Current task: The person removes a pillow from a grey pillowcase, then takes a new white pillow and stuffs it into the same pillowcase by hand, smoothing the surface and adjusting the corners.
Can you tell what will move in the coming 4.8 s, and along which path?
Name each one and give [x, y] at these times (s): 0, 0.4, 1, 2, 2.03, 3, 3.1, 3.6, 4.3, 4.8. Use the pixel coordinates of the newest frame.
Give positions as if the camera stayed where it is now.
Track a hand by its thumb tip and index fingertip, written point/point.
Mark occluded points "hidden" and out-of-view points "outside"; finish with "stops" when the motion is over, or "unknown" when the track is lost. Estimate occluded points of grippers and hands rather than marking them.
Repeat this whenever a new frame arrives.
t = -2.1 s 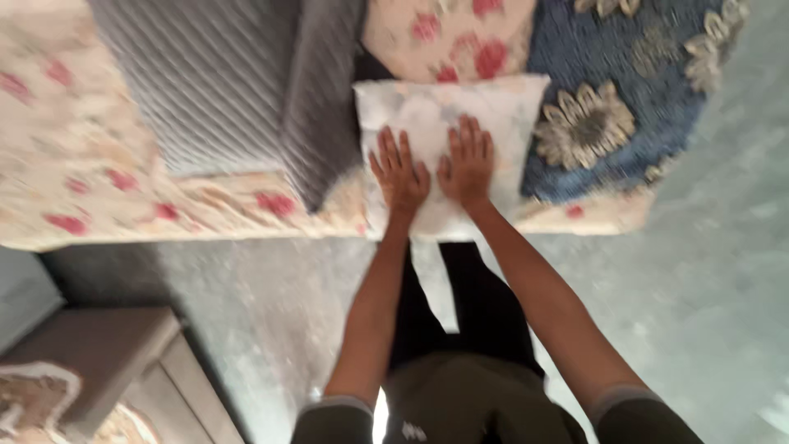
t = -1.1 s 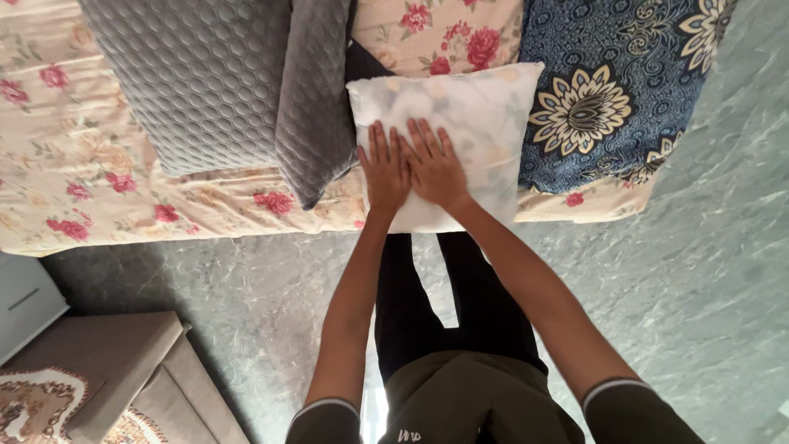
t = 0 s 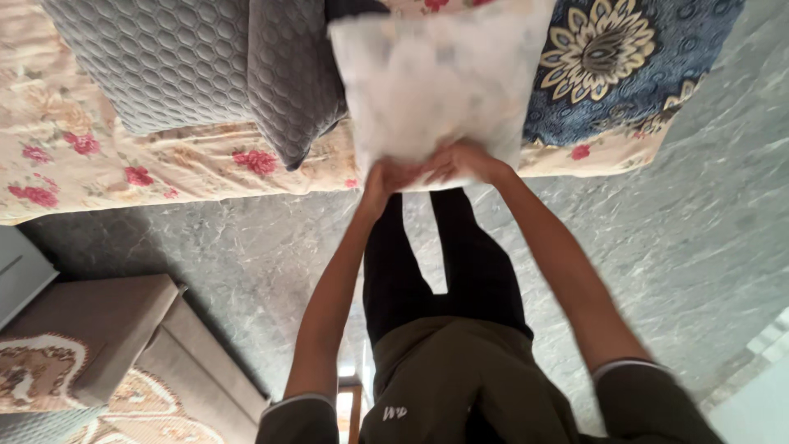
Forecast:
white pillow: [438, 94] [438, 96] [438, 90] [433, 92] [432, 90] [473, 104] [457, 82] [446, 96] stops
left hand: [380, 158]/[407, 168] [382, 159]/[407, 182] [454, 143]/[462, 161] [511, 135]/[520, 130] [508, 135]/[515, 127] [285, 151]/[312, 116] [340, 151]/[343, 121] [475, 157]/[449, 106] [474, 155]/[488, 109] [409, 175]/[424, 141]
right hand: [433, 155]/[418, 167] [431, 180]/[427, 185] [467, 145]/[475, 163] [538, 119]/[530, 121] [537, 120]/[529, 123] [536, 112]/[552, 86] [509, 128]/[537, 94] [506, 132]/[563, 82] [471, 152]/[499, 104] [448, 197]/[442, 146]

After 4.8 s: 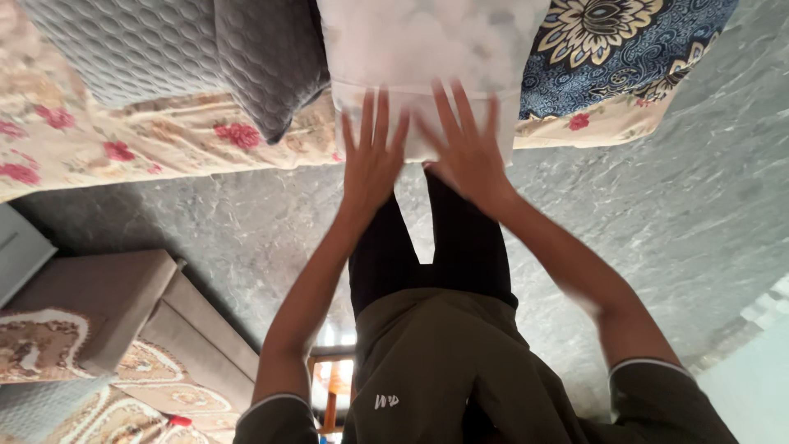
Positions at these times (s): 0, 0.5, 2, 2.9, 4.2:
left hand: [388, 147]/[402, 110] [375, 139]/[390, 99] [332, 92]/[280, 58] [490, 139]/[462, 82] [474, 94]/[474, 51]
right hand: [429, 168]/[420, 115] [425, 121]/[405, 82] [326, 111]/[306, 95] [461, 94]/[516, 71] [490, 64]/[517, 29]

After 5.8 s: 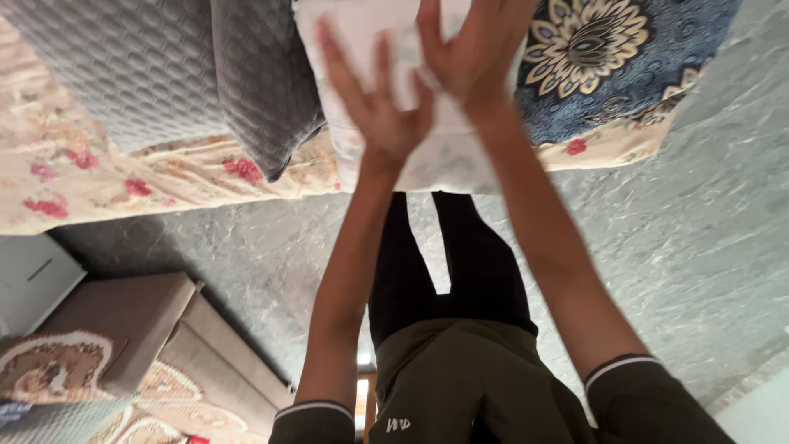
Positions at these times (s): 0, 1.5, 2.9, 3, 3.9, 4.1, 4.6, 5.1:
left hand: [414, 71]/[385, 41] [351, 134]/[328, 108] [431, 183]/[409, 144] [432, 168]/[413, 128] [488, 144]/[490, 119] [461, 109]/[466, 73] [457, 111]/[455, 61] [452, 147]/[461, 117]

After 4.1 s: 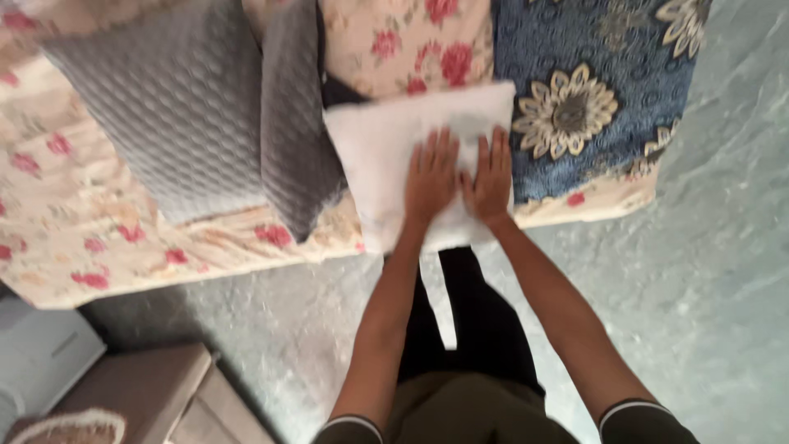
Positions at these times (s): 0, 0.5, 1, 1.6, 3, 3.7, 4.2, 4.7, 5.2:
left hand: [464, 167]/[466, 138] [461, 169]/[456, 129] [459, 200]/[465, 174] [433, 212]/[416, 195] [394, 206]/[382, 180] [391, 163]/[364, 142] [464, 149]/[442, 108] [442, 152]/[436, 124] [511, 178]/[516, 143]
right hand: [462, 160]/[481, 126] [478, 162]/[502, 131] [461, 199]/[488, 177] [443, 222]/[461, 224] [395, 198]/[391, 169] [399, 165]/[405, 131] [452, 138]/[462, 100] [448, 155]/[454, 121] [539, 148]/[576, 124]

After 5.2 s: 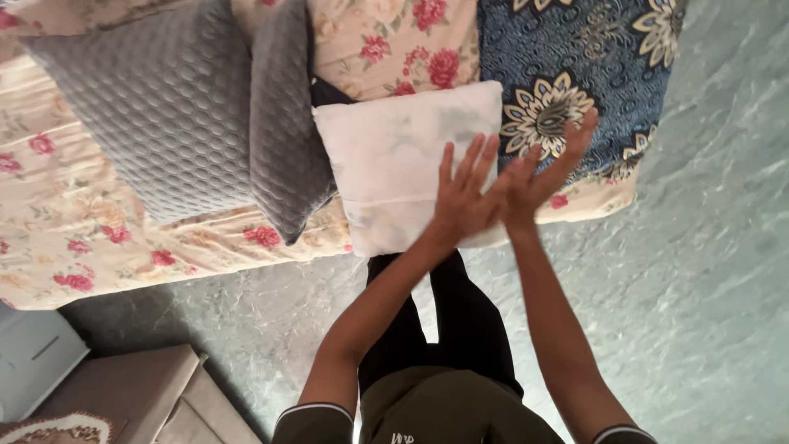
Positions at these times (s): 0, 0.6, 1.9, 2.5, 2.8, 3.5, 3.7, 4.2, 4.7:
left hand: [497, 183]/[502, 150] [463, 163]/[464, 132] [386, 129]/[357, 95] [382, 145]/[373, 116] [302, 150]/[255, 126] [338, 172]/[317, 150] [337, 206]/[307, 183] [381, 205]/[371, 172] [401, 203]/[391, 172]
right hand: [524, 155]/[560, 132] [464, 160]/[479, 132] [406, 94]/[421, 44] [401, 120]/[406, 94] [317, 126]/[312, 85] [351, 165]/[348, 134] [330, 232]/[315, 200] [389, 196]/[387, 175] [430, 170]/[436, 134]

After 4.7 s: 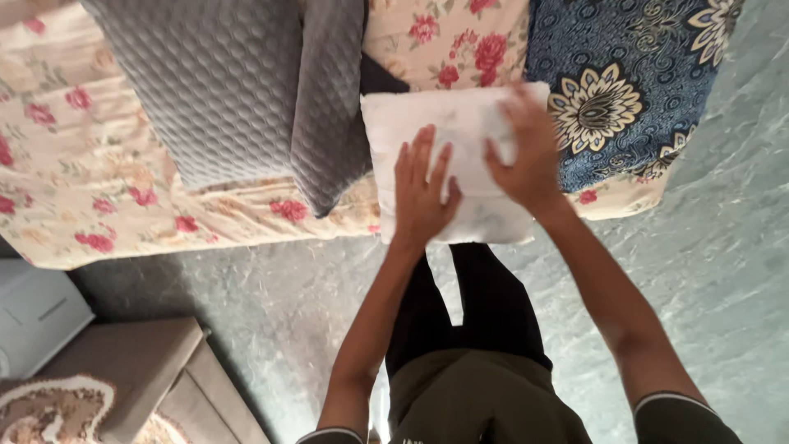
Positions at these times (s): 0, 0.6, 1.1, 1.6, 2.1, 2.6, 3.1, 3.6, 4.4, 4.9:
left hand: [447, 180]/[445, 146] [451, 145]/[449, 112] [512, 186]/[517, 171] [496, 167]/[496, 141] [494, 210]/[502, 188] [474, 203]/[480, 174] [438, 189]/[433, 163] [430, 189]/[424, 157] [421, 169]/[409, 142] [416, 172]/[399, 136]
right hand: [482, 148]/[495, 111] [479, 155]/[491, 125] [537, 156]/[574, 129] [503, 173]/[520, 144] [516, 205]/[543, 186] [495, 209]/[521, 186] [460, 202]/[467, 183] [450, 189]/[459, 158] [426, 161]/[433, 129] [464, 161]/[496, 149]

